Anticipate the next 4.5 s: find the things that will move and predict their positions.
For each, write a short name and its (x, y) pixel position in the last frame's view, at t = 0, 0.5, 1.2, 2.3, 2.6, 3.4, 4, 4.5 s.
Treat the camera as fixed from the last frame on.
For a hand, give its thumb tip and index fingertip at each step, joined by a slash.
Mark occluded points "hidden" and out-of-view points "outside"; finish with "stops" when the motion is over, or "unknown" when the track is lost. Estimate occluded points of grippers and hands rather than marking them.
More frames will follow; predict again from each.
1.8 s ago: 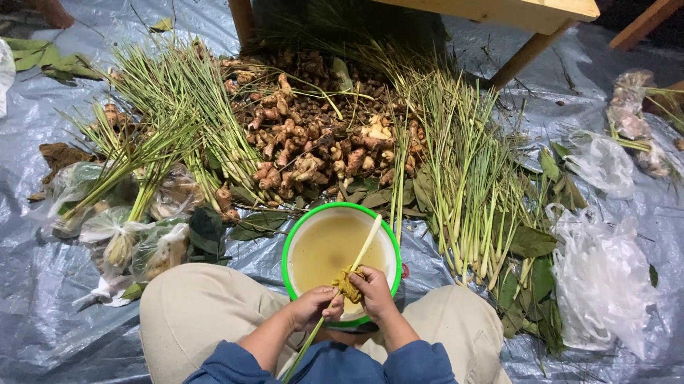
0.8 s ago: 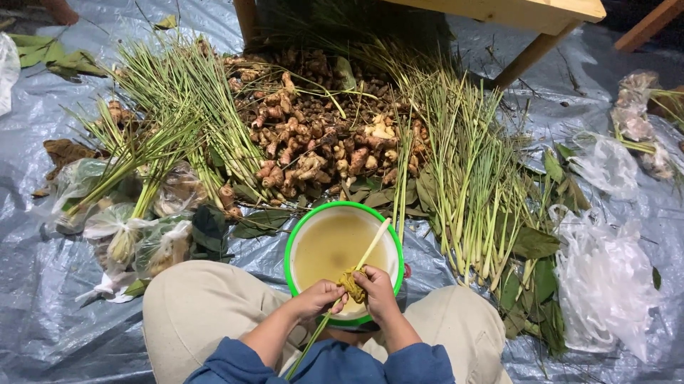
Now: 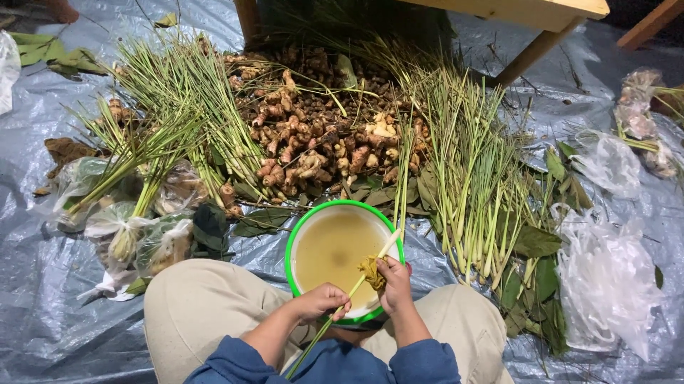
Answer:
yellow cloth: (372, 272) (383, 266) (395, 261) (411, 257) (410, 254) (414, 252) (402, 257) (408, 265)
single lemongrass stalk: (351, 293) (351, 297) (352, 303) (345, 303) (330, 297) (339, 215) (396, 161) (426, 151)
left hand: (349, 300)/(346, 314) (350, 304)/(346, 317) (352, 309)/(347, 323) (347, 297)/(361, 305) (344, 283)/(365, 289) (363, 249)/(370, 245) (418, 212)/(409, 213) (431, 204)/(420, 210)
right hand: (378, 262)/(373, 256) (391, 257)/(385, 253) (405, 252)/(397, 248) (423, 248)/(415, 245) (423, 245)/(413, 242) (420, 251)/(416, 244) (411, 254)/(402, 248) (420, 247)/(406, 258)

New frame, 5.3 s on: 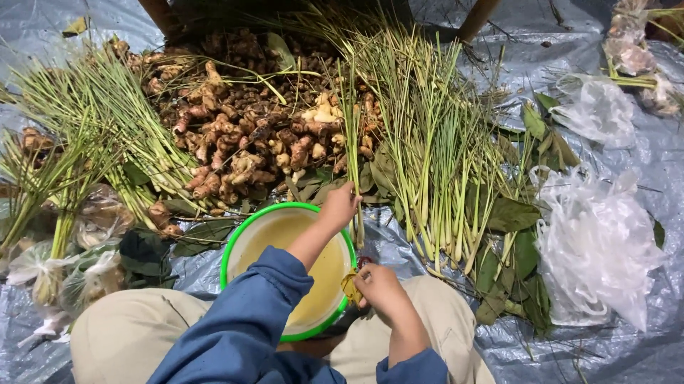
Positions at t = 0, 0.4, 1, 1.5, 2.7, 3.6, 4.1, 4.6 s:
small bundle of lemongrass stalks: (352, 162) (352, 162) (352, 162) (352, 162) (350, 162) (354, 153) (351, 152) (317, 151)
left hand: (357, 198)/(353, 190) (350, 199)/(346, 194) (352, 199)/(347, 194) (353, 197)/(350, 193) (352, 204)/(342, 191) (349, 191)/(345, 186) (364, 200)/(352, 191) (340, 200)/(343, 209)
right hand: (357, 283)/(356, 285) (359, 291)/(359, 280) (361, 295)/(353, 284) (352, 297)/(361, 295) (357, 245)/(367, 235) (359, 231)/(357, 224) (353, 240)/(357, 229) (352, 253)/(357, 235)

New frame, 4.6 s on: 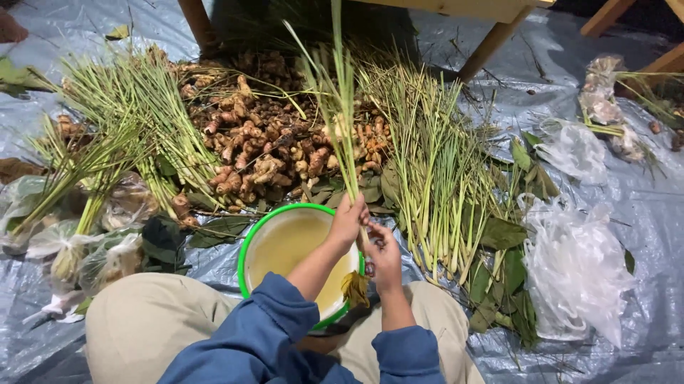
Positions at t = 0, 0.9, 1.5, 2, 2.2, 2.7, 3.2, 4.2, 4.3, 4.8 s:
small bundle of lemongrass stalks: (345, 149) (335, 165) (330, 173) (302, 170) (286, 176) (309, 178) (318, 170) (252, 210) (253, 211) (259, 214)
left hand: (359, 194)/(360, 202) (353, 236)/(352, 238) (355, 238)/(360, 245) (334, 226)/(343, 249) (322, 221)/(336, 250) (351, 230)/(352, 253) (355, 247)/(357, 222) (333, 268)/(334, 252) (331, 264)/(332, 249) (331, 255)/(331, 240)
right hand: (364, 241)/(369, 227) (400, 261)/(369, 237) (404, 258)/(365, 232) (363, 263)/(362, 231) (333, 284)/(341, 239) (342, 277)/(352, 277) (345, 276)/(351, 270) (355, 275)/(350, 275) (379, 251)/(364, 260) (384, 256)/(389, 260)

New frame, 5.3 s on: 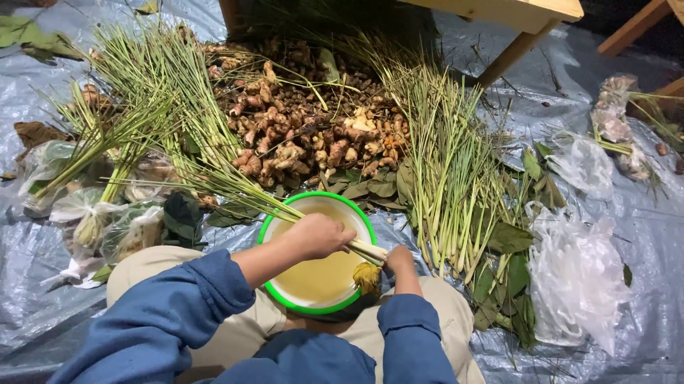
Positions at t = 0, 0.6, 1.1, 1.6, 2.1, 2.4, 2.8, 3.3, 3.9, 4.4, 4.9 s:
small bundle of lemongrass stalks: (275, 207) (276, 211) (276, 219) (277, 223) (276, 224) (277, 225) (264, 220) (262, 218) (282, 232) (295, 235) (292, 229)
left hand: (346, 251)/(344, 235) (345, 260)/(356, 227) (349, 278)/(365, 245) (346, 280)/(358, 254) (346, 284)/(360, 263) (348, 282)/(358, 262) (334, 267)/(343, 252) (336, 257)/(346, 243) (355, 256)/(363, 235) (364, 276)/(370, 241) (365, 259)/(361, 245)
right hand: (390, 255)/(396, 256) (389, 248)/(389, 245) (373, 255)/(378, 254) (375, 256)/(381, 256) (376, 259)/(381, 257) (403, 255)/(404, 256) (382, 255)/(401, 274) (367, 295)/(380, 248) (367, 288)/(380, 250) (350, 280)/(358, 236) (357, 257)/(355, 242)

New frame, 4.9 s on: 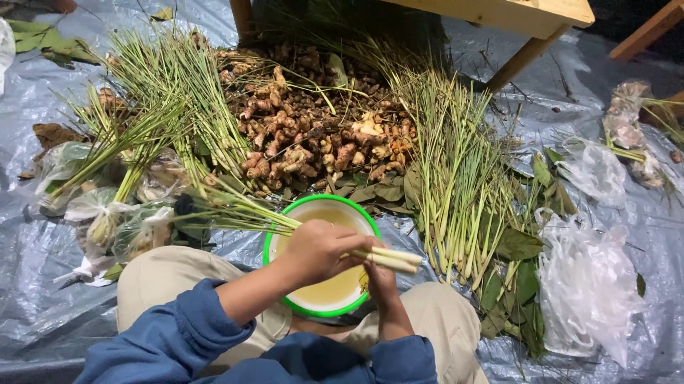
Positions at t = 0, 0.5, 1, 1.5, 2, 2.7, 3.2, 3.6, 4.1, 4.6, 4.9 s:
small bundle of lemongrass stalks: (297, 227) (287, 225) (287, 227) (274, 216) (273, 204) (280, 194) (331, 158) (398, 142) (396, 146) (367, 152) (369, 157)
left hand: (368, 258)/(364, 244) (356, 234)/(358, 222) (359, 251)/(363, 249) (357, 243)/(357, 237) (358, 262)/(349, 252) (346, 265)/(343, 250) (357, 244)/(382, 229) (300, 256)/(314, 224) (281, 237)/(287, 208) stops
right hand: (361, 257)/(359, 243) (411, 252)/(401, 282) (411, 260)/(424, 238) (415, 288)/(402, 220) (375, 271)/(370, 255) (353, 271)/(354, 257) (368, 251)/(365, 258) (390, 228)/(392, 221) (379, 212)/(384, 203) (366, 223)/(370, 213) (366, 225)/(368, 216)

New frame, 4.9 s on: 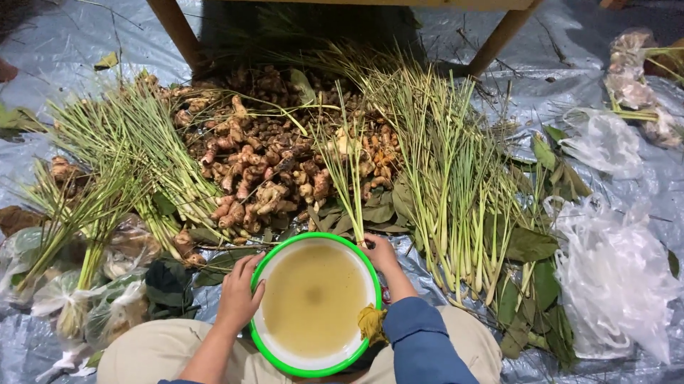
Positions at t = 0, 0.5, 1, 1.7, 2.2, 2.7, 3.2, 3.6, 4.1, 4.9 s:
yellow cloth: (373, 323) (373, 323) (373, 323) (373, 323) (373, 323) (373, 323) (373, 323) (373, 323) (374, 303) (384, 303)
single lemongrass stalk: hidden hidden (447, 191) (447, 193) (453, 191) (472, 185) (392, 176) (306, 209) (291, 218) (289, 221)
left hand: (263, 284)/(262, 254) (264, 284)/(263, 254) (264, 285)/(263, 255) (261, 286)/(261, 257) (261, 287)/(262, 257) (260, 294)/(261, 267) (274, 313)/(287, 294) (313, 322)/(315, 297) (308, 314)/(316, 300) (315, 317)/(314, 284)
right hand: (360, 249)/(361, 238) (369, 249)/(372, 235) (444, 234)/(446, 234) (444, 246)/(448, 242) (450, 244)/(452, 242) (437, 246)/(438, 246) (363, 282)/(364, 272) (321, 326)/(318, 314) (374, 291)/(377, 281) (380, 303)/(388, 294)

